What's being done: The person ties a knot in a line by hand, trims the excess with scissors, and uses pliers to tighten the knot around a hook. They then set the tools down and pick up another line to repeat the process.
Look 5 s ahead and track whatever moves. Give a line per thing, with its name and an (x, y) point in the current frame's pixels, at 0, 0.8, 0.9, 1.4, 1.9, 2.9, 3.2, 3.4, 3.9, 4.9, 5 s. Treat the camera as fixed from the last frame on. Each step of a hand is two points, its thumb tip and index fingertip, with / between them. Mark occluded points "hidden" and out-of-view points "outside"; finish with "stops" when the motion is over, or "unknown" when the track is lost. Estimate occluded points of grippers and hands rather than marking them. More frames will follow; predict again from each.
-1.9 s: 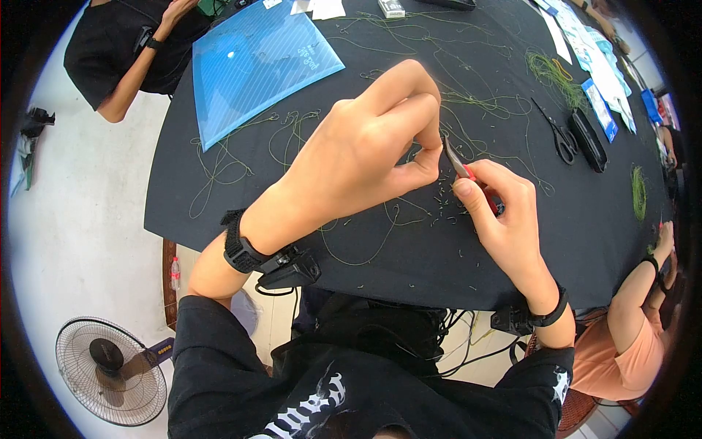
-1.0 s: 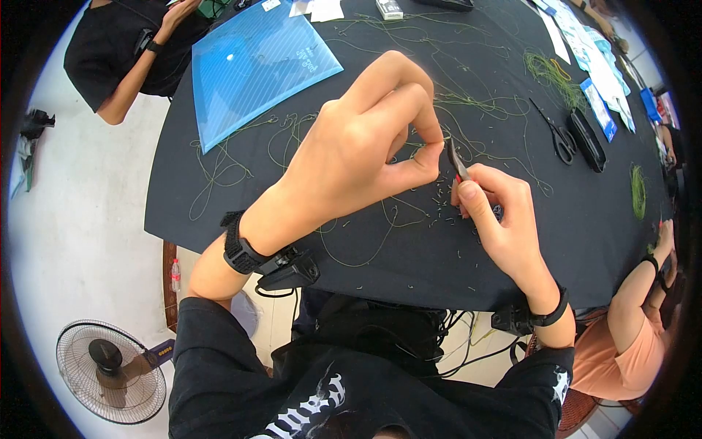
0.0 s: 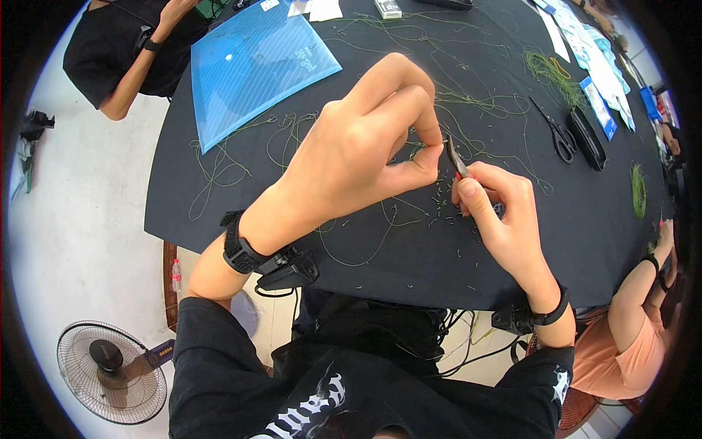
red-handled pliers: (465, 177) (466, 179) (467, 179) (465, 180) (464, 179) (465, 181) (465, 181) (467, 181) (485, 183) (491, 176) (493, 174)
green fishing line with hook: (445, 138) (444, 142) (444, 143) (445, 143) (445, 143) (446, 143) (446, 143) (447, 144) (458, 157) (485, 201) (493, 200)
right hand: (456, 181)/(459, 189) (458, 186)/(460, 195) (459, 185)/(462, 197) (459, 182)/(457, 199) (459, 183)/(460, 198) (458, 185)/(455, 199) (458, 186)/(457, 198) (458, 188)/(458, 198) (486, 170)/(469, 196) (496, 159)/(476, 185) (498, 152)/(476, 178)

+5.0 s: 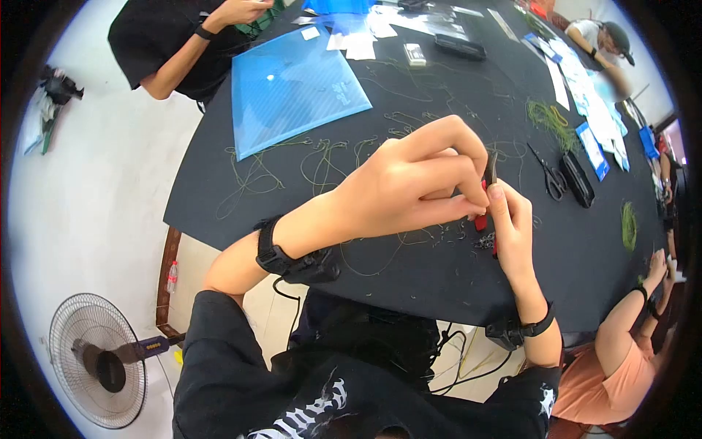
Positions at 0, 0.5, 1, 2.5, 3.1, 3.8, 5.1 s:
red-handled pliers: (488, 200) (499, 196) (494, 192) (495, 190) (495, 189) (545, 179) (559, 206)
green fishing line with hook: (485, 210) (393, 90) (315, 82) (360, 103) (372, 101) (388, 99) (392, 97)
left hand: (473, 207)/(477, 195) (330, 66)/(327, 55) (222, 41)/(217, 38) (284, 106)/(299, 89) (306, 96)/(313, 88) (329, 94)/(340, 80) (308, 118)/(289, 116)
right hand: (492, 182)/(475, 204) (511, 169)/(484, 192) (505, 167)/(479, 191) (507, 166)/(480, 188) (508, 166)/(482, 190) (537, 167)/(546, 181) (552, 203)/(564, 204)

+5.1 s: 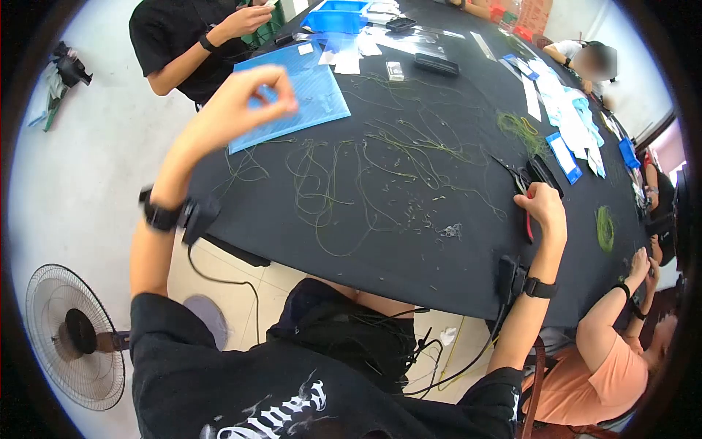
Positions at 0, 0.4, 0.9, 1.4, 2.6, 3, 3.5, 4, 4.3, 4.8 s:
left hand: (295, 108)/(280, 106) (251, 241)/(249, 234) (264, 230)/(270, 203) (265, 193)/(271, 180) (338, 60)/(358, 65) (340, 60)/(357, 67) (339, 73)/(357, 75) (340, 78)/(351, 75) (349, 75)/(346, 71) (352, 68)/(350, 64)
right hand: (519, 200)/(531, 201) (516, 206)/(530, 198) (518, 205)/(529, 192) (515, 189)/(528, 192) (517, 178)/(525, 183) (517, 178)/(526, 183) (517, 178)/(526, 183) (516, 176)/(525, 184) (517, 175)/(526, 184) (522, 161)/(529, 168)

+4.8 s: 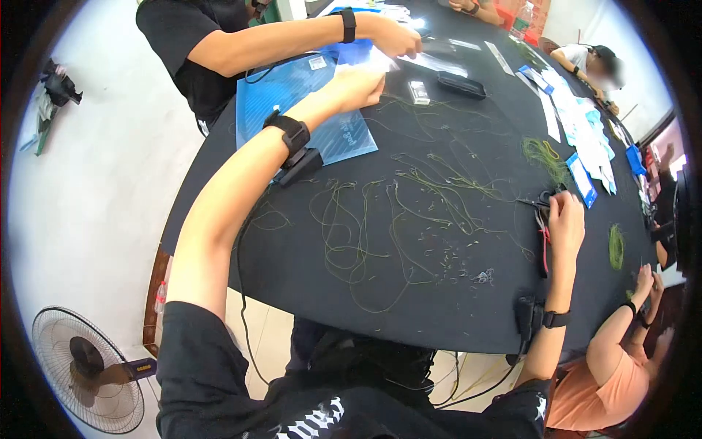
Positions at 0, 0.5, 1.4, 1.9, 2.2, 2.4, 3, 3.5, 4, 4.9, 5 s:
green fishing line with two hooks: (437, 112) (418, 108) (420, 111) (408, 106) (392, 108) (391, 109) (501, 156) (525, 166) (542, 188) (580, 220) (584, 283)
left hand: (376, 92)/(374, 88) (382, 94)/(381, 89) (385, 103)/(384, 100) (375, 91)/(375, 85) (363, 78)/(357, 72) (352, 81)/(347, 77) (459, 189)/(459, 189) (393, 76)/(404, 71) (414, 76)/(422, 71) outside outside
right hand: (551, 199)/(556, 205) (442, 102)/(439, 97) (436, 98)/(442, 105) (419, 75)/(411, 72) (390, 83)/(394, 93) (395, 78)/(396, 91) (576, 145)/(572, 147) (663, 239)/(658, 241) (670, 255)/(662, 253) unknown

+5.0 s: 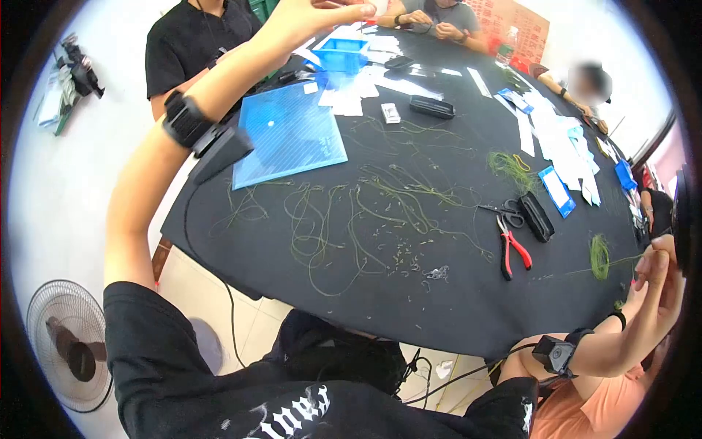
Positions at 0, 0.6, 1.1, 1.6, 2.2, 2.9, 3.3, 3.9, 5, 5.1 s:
green fishing line with two hooks: (543, 274) (282, 329) (217, 313) (290, 338) (448, 380) (497, 412) (555, 413) (563, 333) (481, 274) (458, 237)
left hand: (365, 8)/(361, 15) (76, 236)/(93, 227) (65, 260)/(76, 251) (89, 391)/(88, 388) (252, 377)/(260, 361) (351, 412)/(365, 404) (492, 374)/(491, 369) (590, 236)/(585, 232) (436, 262)/(460, 252) (430, 235)/(461, 247)
right hand: (659, 256)/(652, 249) (649, 279)/(644, 272) (644, 275)/(640, 271) (664, 267)/(655, 267) outside unknown

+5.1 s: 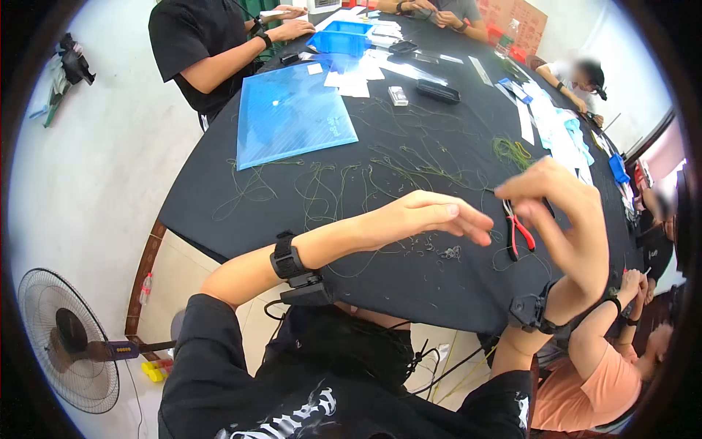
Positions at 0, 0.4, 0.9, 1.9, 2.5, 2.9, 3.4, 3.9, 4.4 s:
green fishing line with two hooks: (490, 214) (471, 193) (467, 203) (465, 199) (500, 198) (503, 188) (496, 171) (537, 167) (527, 165)
left hand: (462, 212)/(485, 225) (428, 187)/(462, 217) (429, 218)/(455, 223) (428, 202)/(438, 202) (494, 198)/(528, 66) (494, 198)/(521, 114) (491, 169)/(507, 69) (493, 188)/(521, 148) (506, 174)/(506, 146)
right hand: (519, 205)/(511, 190) (492, 160)/(486, 152) (510, 160)/(502, 152) (522, 183)/(520, 175) (504, 209)/(516, 184) (499, 208)/(519, 178) (495, 178)/(513, 157) (535, 172)/(550, 161) (526, 169)/(539, 162)

